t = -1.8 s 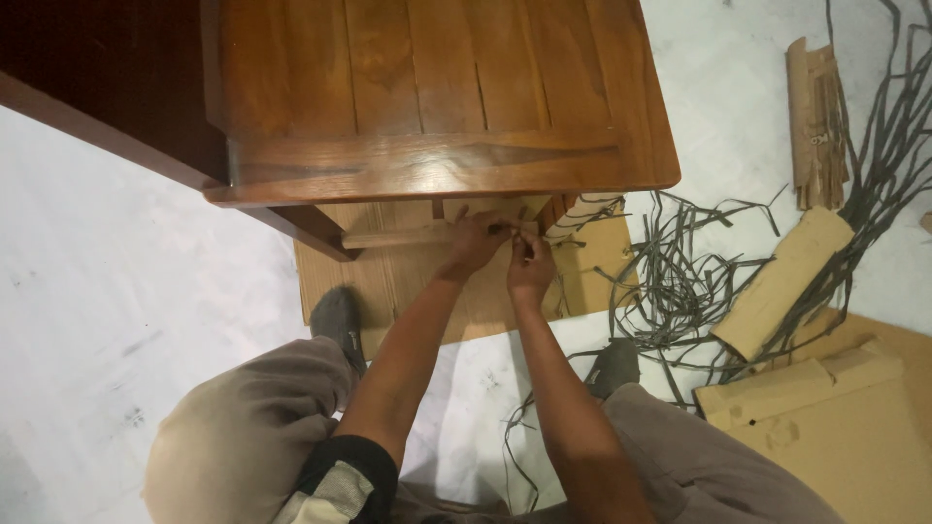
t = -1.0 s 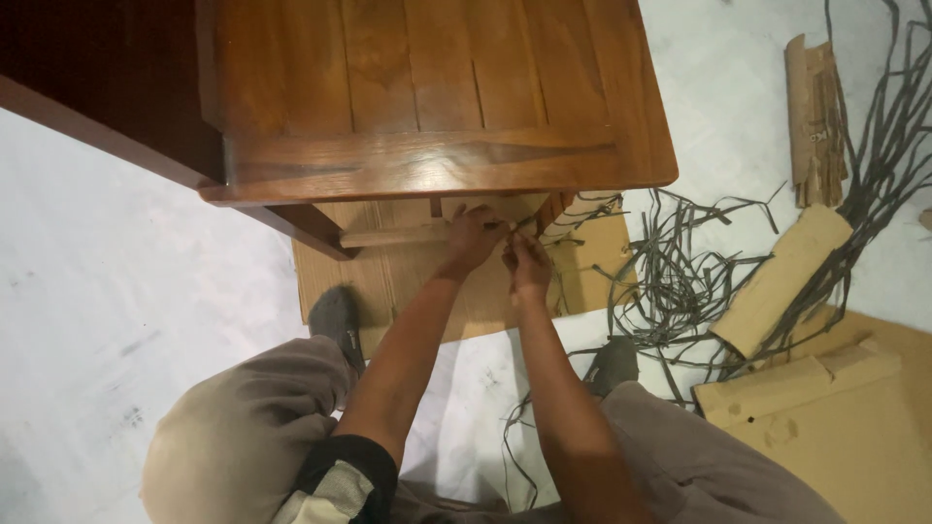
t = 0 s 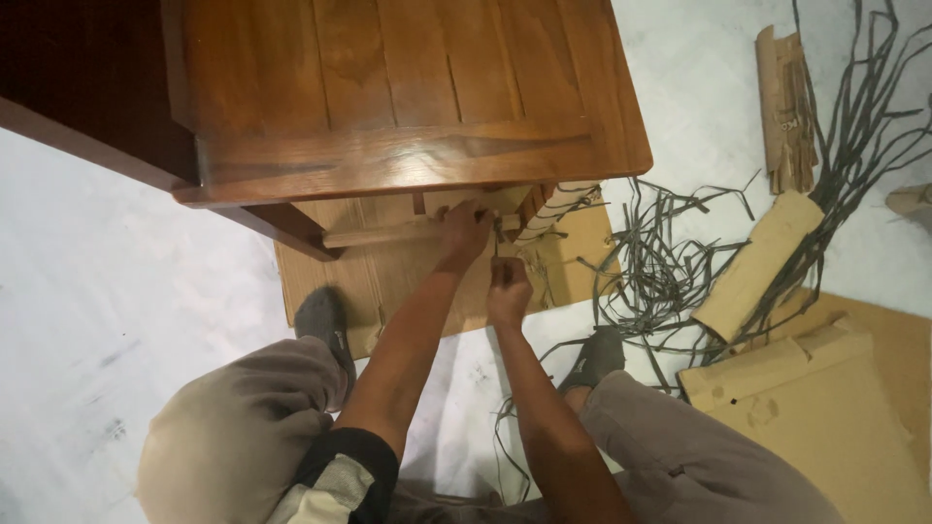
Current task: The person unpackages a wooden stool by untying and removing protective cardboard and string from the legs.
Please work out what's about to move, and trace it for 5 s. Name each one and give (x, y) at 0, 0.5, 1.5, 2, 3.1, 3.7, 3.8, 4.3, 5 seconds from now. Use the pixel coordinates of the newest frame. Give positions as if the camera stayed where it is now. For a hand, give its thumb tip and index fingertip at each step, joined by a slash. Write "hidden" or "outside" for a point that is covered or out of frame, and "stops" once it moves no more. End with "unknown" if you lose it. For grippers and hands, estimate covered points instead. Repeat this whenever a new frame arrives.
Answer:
black string piece: hidden hidden (590, 289) (587, 301) (487, 292) (464, 277) (465, 267) (450, 245) (449, 242)
left hand: (492, 211)/(485, 211) (496, 226)/(485, 212) (514, 315)/(513, 299) (507, 326)/(509, 319) (475, 302)/(476, 302) (445, 270)/(446, 259) (440, 244)/(443, 241) (448, 226)/(440, 209) (448, 218)/(446, 215)
right hand: (496, 263)/(495, 265) (498, 289)/(498, 281) (577, 320)/(580, 313) (575, 314)/(574, 307) (492, 288)/(503, 287) (471, 283)/(467, 284) (470, 279)/(467, 285) (457, 244)/(452, 249) (456, 246)/(452, 241)

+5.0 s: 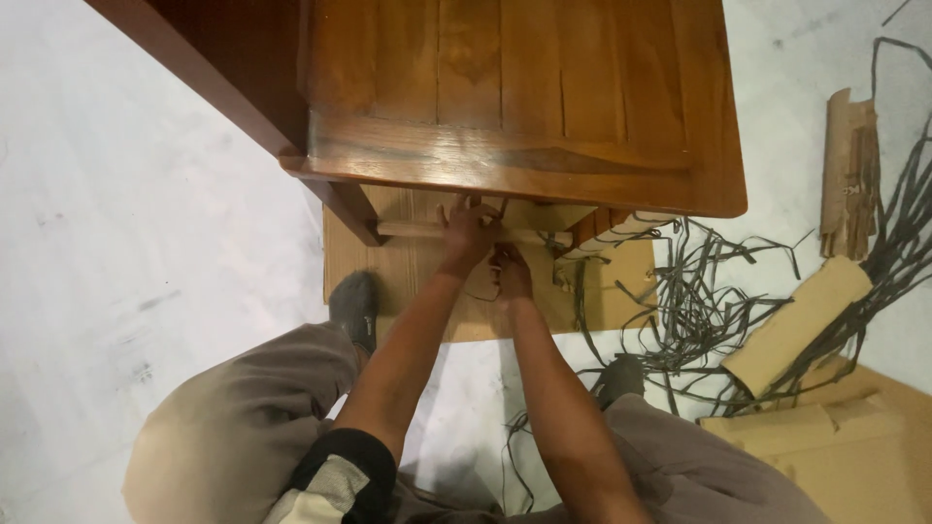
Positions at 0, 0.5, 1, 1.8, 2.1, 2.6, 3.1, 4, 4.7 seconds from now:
black string piece: (495, 245) (492, 248) (503, 226) (506, 223) (506, 221) (503, 230) (502, 229) (499, 230) (499, 237)
right hand: (500, 250)/(496, 244) (495, 266)/(490, 262) (514, 217)/(509, 225) (519, 216)/(512, 226) (507, 252)/(507, 248) (494, 248)/(496, 246) (493, 246)/(492, 244) (493, 247)/(493, 245) (503, 251)/(506, 245)

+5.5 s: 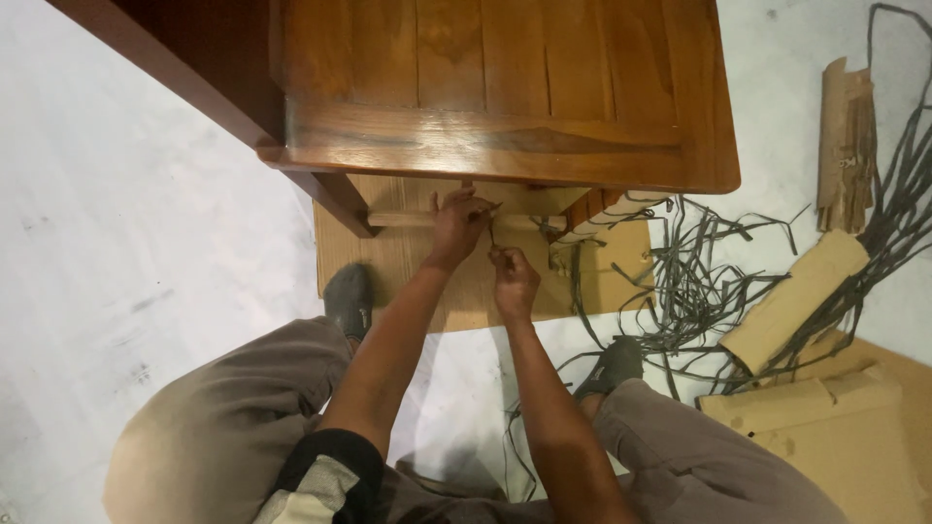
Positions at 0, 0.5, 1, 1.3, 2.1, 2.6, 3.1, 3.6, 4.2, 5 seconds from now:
black string piece: (491, 230) (494, 221) (495, 216) (497, 216) (489, 216) (491, 215) (490, 220) (487, 219) (490, 221) (489, 251)
right hand: (494, 252)/(491, 255) (496, 231)/(491, 228) (501, 222)/(511, 218) (500, 223)/(504, 221) (496, 225)/(494, 223) (499, 222)/(498, 227) (498, 238)/(495, 242) (496, 243)/(492, 239) (497, 242)/(493, 243) (504, 253)/(504, 254)

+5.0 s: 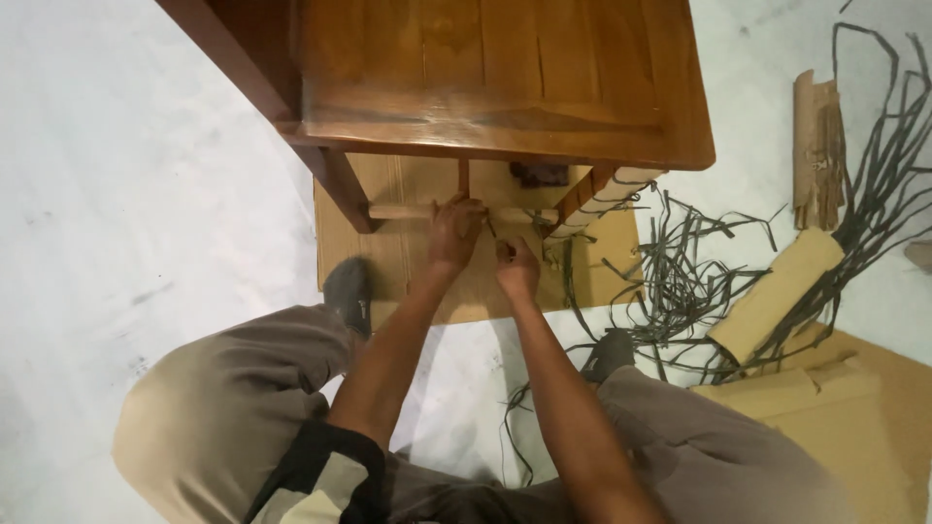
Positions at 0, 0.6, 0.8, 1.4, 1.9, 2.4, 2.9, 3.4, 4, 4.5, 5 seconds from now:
wooden chair: (478, 87) (478, 87) (478, 87) (500, 54) (492, 63) (453, 71) (442, 65) (258, 71) stops
black string piece: (488, 223) (435, 205) stops
left hand: (485, 221)/(484, 211) (504, 279)/(503, 276) (468, 242)/(458, 241) (370, 130)/(337, 109) (360, 153)/(336, 124) (310, 143)/(288, 100) (322, 166)/(290, 121) (347, 196)/(297, 190) (502, 291)/(496, 291) (521, 324)/(519, 320) (535, 334)/(532, 331)
right hand: (503, 244)/(503, 245) (534, 280)/(535, 272) (574, 240)/(586, 234) (590, 164)/(644, 157) (589, 151)/(643, 140) (552, 150)/(593, 127) (538, 133)/(592, 117) (540, 187)/(579, 159) (519, 290)/(524, 281) (584, 319)/(588, 315) (611, 332)/(608, 329)

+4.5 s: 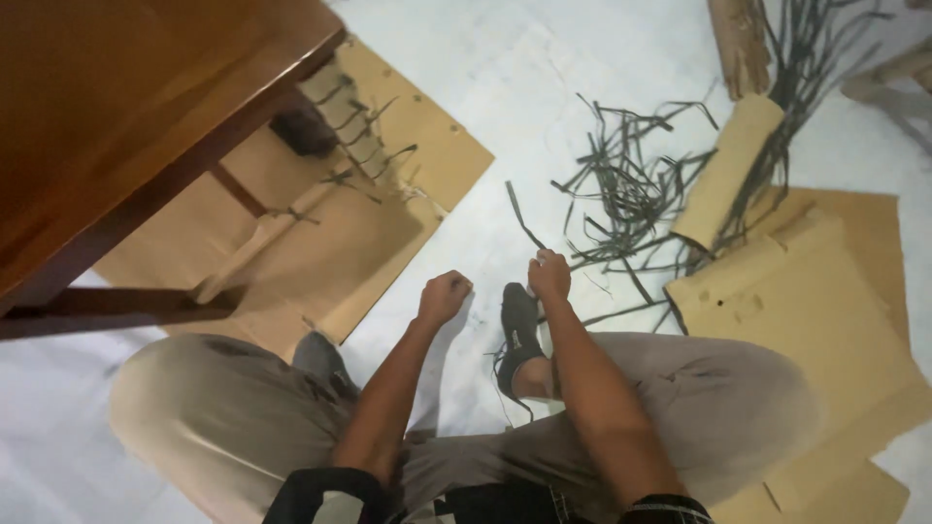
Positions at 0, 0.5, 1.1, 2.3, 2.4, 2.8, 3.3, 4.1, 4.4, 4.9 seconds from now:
black string piece: hidden hidden (602, 247) (399, 260) (392, 259) (374, 271) (341, 258) (351, 231) (341, 236) (343, 226)
left hand: (467, 289)/(466, 286) (483, 294)/(482, 292) (469, 299)/(468, 298) (389, 251)/(392, 255) (374, 246)/(377, 252) (344, 248)/(350, 255) (329, 251)/(330, 251) (329, 214)/(327, 214) (334, 207)/(328, 220) (334, 206)/(333, 208)
right hand: (532, 261)/(538, 255) (562, 264)/(559, 262) (589, 263)/(595, 248) (403, 258)/(405, 259) (400, 259)/(403, 262) (383, 276)/(385, 277) (357, 264)/(362, 267) (354, 229)/(364, 233) (333, 233)/(345, 238) (347, 238)/(356, 244)

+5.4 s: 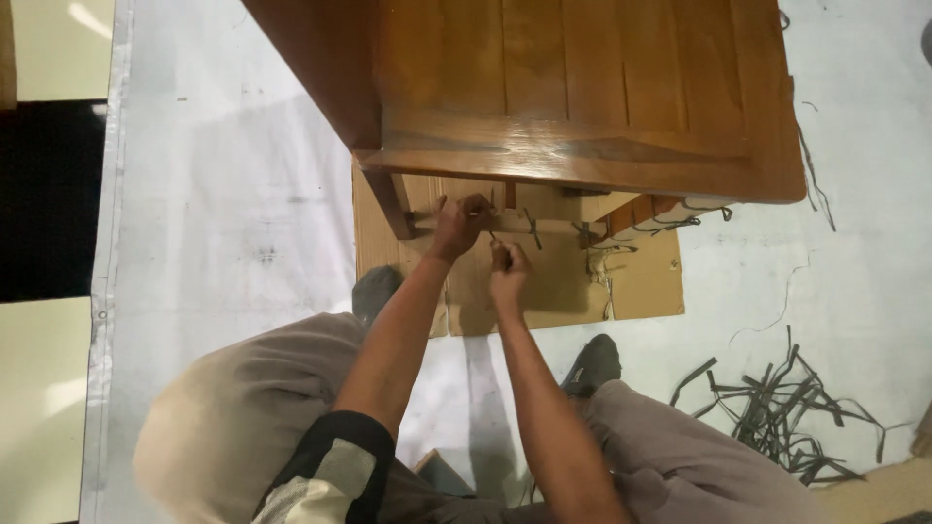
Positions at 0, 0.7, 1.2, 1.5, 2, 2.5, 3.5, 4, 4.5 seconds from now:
black string piece: (492, 233) (499, 211) (497, 207) (498, 221) (493, 233) (497, 233) (502, 238) (492, 239) (494, 238)
left hand: (491, 210)/(491, 212) (500, 216)/(497, 213) (496, 216)/(490, 209) (495, 216)/(493, 214) (498, 222)/(497, 219) (496, 218)/(496, 215) (507, 233)/(501, 227) (502, 217)/(495, 218) (494, 228)/(497, 229)
right hand: (496, 243)/(493, 246) (504, 198)/(506, 198) (510, 184)/(514, 184) (511, 246)/(502, 250) (482, 261)/(484, 265) (494, 249)/(491, 244) (500, 247)/(505, 248) (490, 259)/(488, 257) (496, 255)/(491, 254)

